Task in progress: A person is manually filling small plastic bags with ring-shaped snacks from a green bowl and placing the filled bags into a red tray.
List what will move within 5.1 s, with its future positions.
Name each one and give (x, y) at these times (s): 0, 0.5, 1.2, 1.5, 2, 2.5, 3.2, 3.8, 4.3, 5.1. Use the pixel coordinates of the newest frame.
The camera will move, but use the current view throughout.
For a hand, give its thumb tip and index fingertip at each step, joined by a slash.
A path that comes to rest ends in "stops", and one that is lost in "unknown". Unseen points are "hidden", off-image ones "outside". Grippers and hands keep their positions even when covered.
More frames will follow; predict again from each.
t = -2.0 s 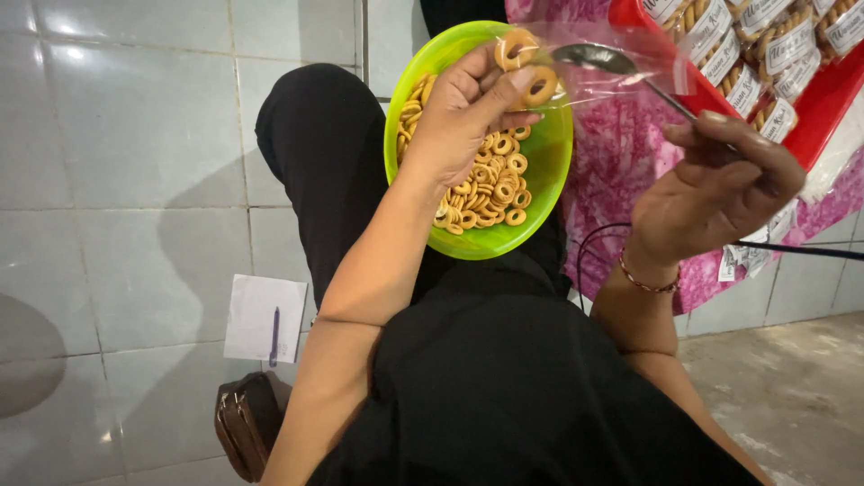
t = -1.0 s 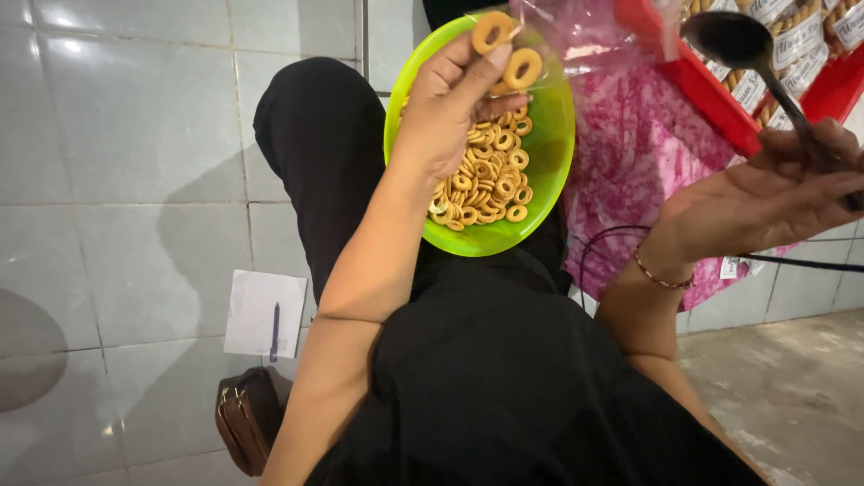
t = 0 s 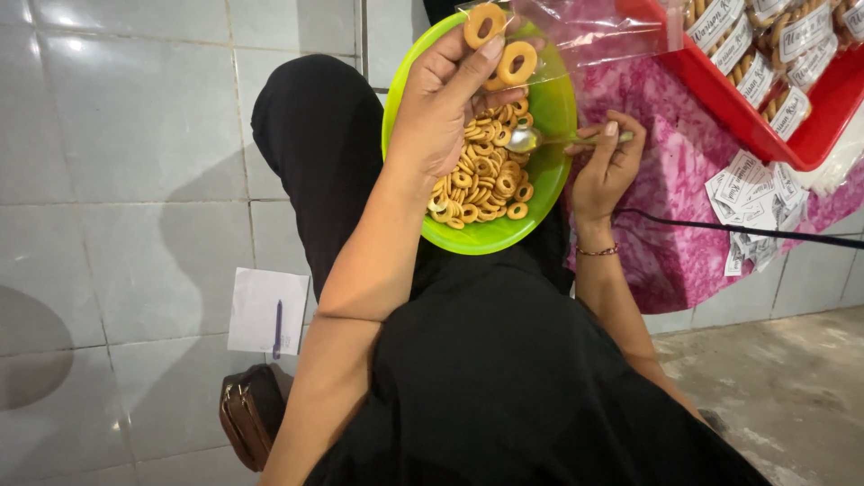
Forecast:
metal spoon: (562, 139) (558, 138) (779, 117) (745, 114) (705, 102) (716, 68) (728, 77) (722, 68) (715, 75) (704, 81)
clear plastic bag of ring snacks: (560, 40) (561, 40) (564, 45) (574, 58) (605, 72) (612, 75) (613, 71) (615, 61) (613, 57) (604, 52)
ring-shaped snack: hidden (504, 139) (697, 51) (645, 55) (573, 72) (570, 85) (544, 63) (549, 58) (553, 56) hidden
left hand: (495, 50)/(512, 18) (493, 49)/(511, 16) (501, 57)/(516, 33) (513, 69)/(526, 40) (550, 113)/(553, 65) (541, 125)/(553, 72) (547, 117)/(557, 67) (537, 91)/(557, 72) (539, 82)/(561, 57) (541, 82)/(550, 55)
right hand: (612, 128)/(609, 116) (614, 127)/(610, 115) outside outside (840, 120)/(859, 72) outside outside outside outside (847, 138)/(861, 87)

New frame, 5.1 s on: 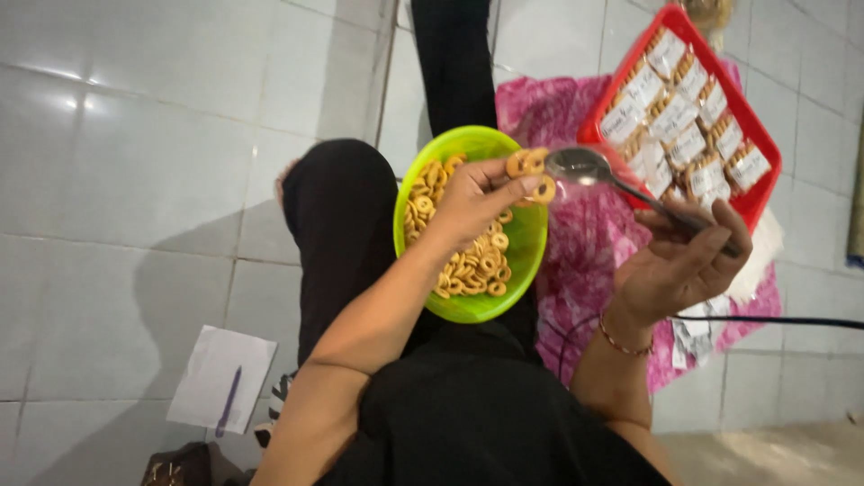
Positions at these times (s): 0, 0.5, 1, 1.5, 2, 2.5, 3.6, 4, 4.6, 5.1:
metal spoon: (637, 196) (619, 200) (681, 213) (584, 234) (532, 221) (533, 227) (521, 233) (522, 246) (663, 260) (656, 233)
clear plastic bag of ring snacks: (572, 173) (559, 177) (547, 171) (541, 156) (540, 154) (541, 154) (539, 156) (539, 171) (536, 176) (539, 190)
ring-shaped snack: hidden hidden hidden hidden hidden hidden (480, 233) (473, 249) (586, 227) (577, 190)
left hand: (531, 185)/(535, 170) (517, 180)/(525, 173) (507, 172)/(515, 164) (495, 152)/(500, 145) (498, 149)/(503, 143) (496, 149)/(502, 145) (495, 152)/(503, 148) (485, 174)/(498, 163) (492, 178)/(500, 172) (498, 189)/(508, 179)
right hand: (725, 237)/(727, 208) (717, 254)/(710, 231) (781, 295)/(764, 260) (662, 225)/(647, 206) (550, 221)/(538, 211) (570, 225)/(556, 214) (574, 226)/(562, 220) (569, 239)/(559, 233) (746, 292)/(740, 271) (732, 263)/(733, 245)

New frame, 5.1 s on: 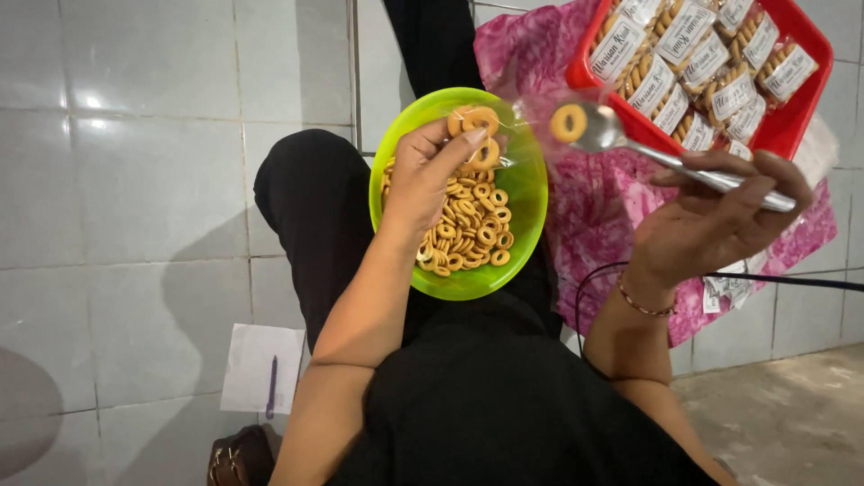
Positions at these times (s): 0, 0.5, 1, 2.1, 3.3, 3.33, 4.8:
metal spoon: (668, 161) (619, 155) (722, 141) (530, 185) (537, 186) (537, 189) (555, 186)
clear plastic bag of ring snacks: (524, 130) (540, 131) (519, 114) (510, 110) stops
ring-shaped snack: (568, 123) (507, 149) (488, 137) (480, 130) stops
left hand: (475, 138)/(488, 122) (478, 142)/(490, 123) (463, 130)/(470, 115) (452, 124)/(461, 108) stops
right hand: (764, 186)/(766, 163) (716, 221)/(717, 188) (832, 219)/outside (569, 175)/(567, 162) (581, 176)/(579, 162) (580, 177)/(578, 163) (627, 177)/(607, 179)

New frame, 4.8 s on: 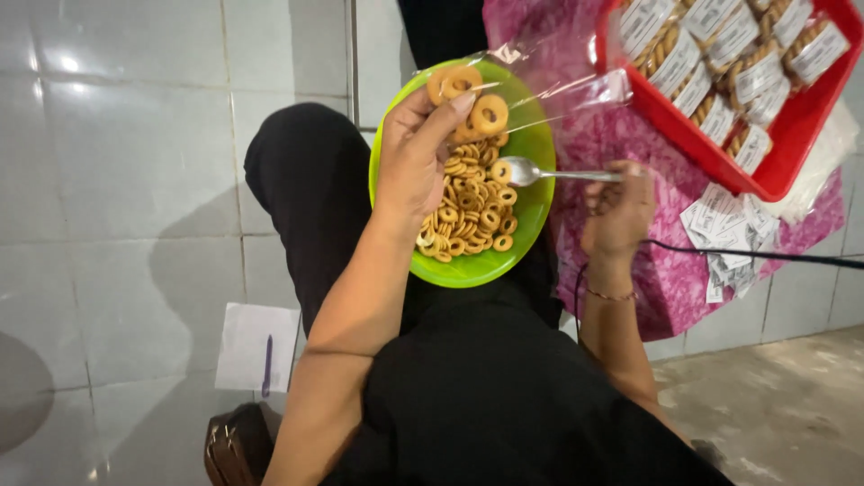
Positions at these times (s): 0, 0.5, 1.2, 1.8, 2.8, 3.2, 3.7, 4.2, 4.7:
metal spoon: (560, 174) (747, 139) (649, 133) (737, 146) (691, 120) (704, 96) (708, 111) (707, 118) (719, 97)
clear plastic bag of ring snacks: (524, 89) (528, 100) (572, 117) (585, 127) (586, 118) (582, 99) (584, 110) (583, 102) (595, 113)
ring-shaped snack: (501, 171) (658, 93) (547, 138) (558, 150) (556, 111) (553, 111) (562, 117) (567, 117) (579, 128)
left hand: (459, 104)/(470, 87) (471, 111)/(478, 94) (514, 153)/(518, 103) (518, 157)/(526, 118) (523, 155)/(535, 117) (518, 133)/(538, 91) (526, 145)/(541, 101) (538, 139)/(545, 96) (548, 151)/(558, 95)
right hand: (636, 167)/(615, 168) outside/(848, 183) (803, 236)/(794, 176) outside outside/(859, 152) outside/(847, 151) outside/(855, 160) outside outside

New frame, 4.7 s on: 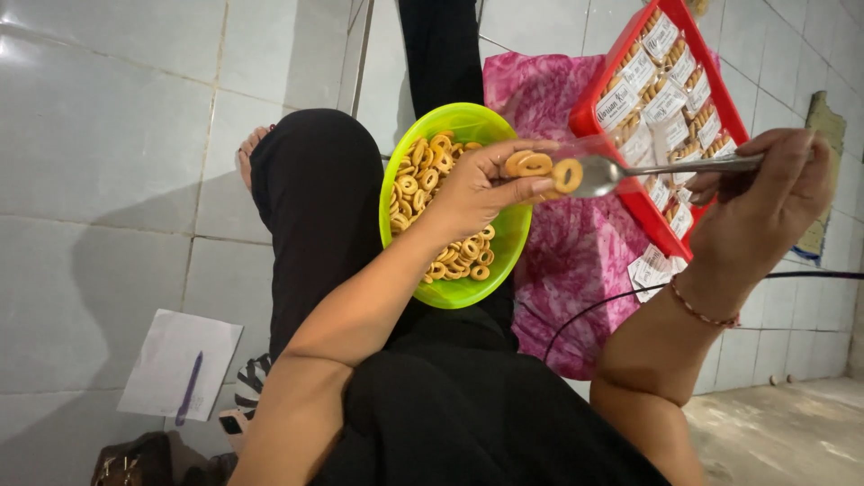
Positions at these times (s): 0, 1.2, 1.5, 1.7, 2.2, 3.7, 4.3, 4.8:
metal spoon: (667, 169) (674, 177) (688, 150) (703, 142) (687, 186) (683, 181) (642, 182) (677, 189)
clear plastic bag of ring snacks: (581, 166) (595, 180) (596, 162) (595, 154) (597, 178) (571, 173) (569, 173) (561, 167)
ring-shaped snack: (567, 175) (574, 182) (572, 160) (567, 155) (562, 174) hidden hidden hidden
left hand: (541, 189)/(553, 149) (549, 202)/(570, 164) (544, 196)/(562, 149) (545, 191)/(560, 151) (542, 201)/(558, 162) (537, 183)/(541, 152) (536, 181)/(539, 160) (523, 174)/(528, 149)
right hand: (808, 142)/(760, 154) (795, 149)/(775, 156) (808, 121)/(780, 125) (863, 156)/(814, 136) (845, 236)/(815, 202) (817, 227)/(788, 180) (759, 231)/(725, 204) (775, 260)/(762, 221)

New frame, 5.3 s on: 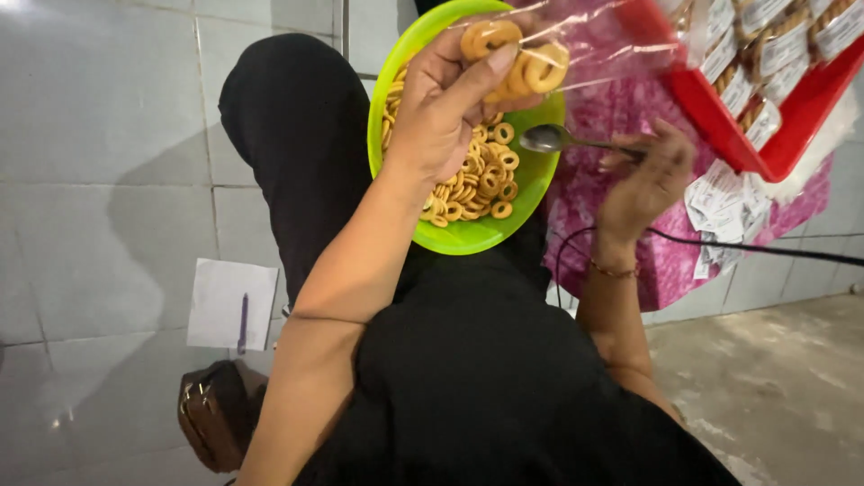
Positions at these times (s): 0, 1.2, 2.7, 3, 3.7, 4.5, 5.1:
metal spoon: (589, 143) (519, 147) (735, 23) (739, 34) (747, 55) (571, 116) (596, 143)
clear plastic bag of ring snacks: (570, 49) (557, 53) (603, 65) (598, 68) (608, 66) (560, 49) (584, 106)
ring-shaped snack: hidden hidden (566, 63) (564, 60) (566, 58) (533, 56) hidden
left hand: (503, 61)/(515, 21) (493, 60)/(506, 29) (529, 81)/(555, 50) (526, 79)/(552, 59) (536, 89)/(553, 66) (505, 88)/(513, 73) (529, 138)/(536, 88)
right hand: (674, 144)/(655, 123) (583, 129)/(566, 120) outside unknown

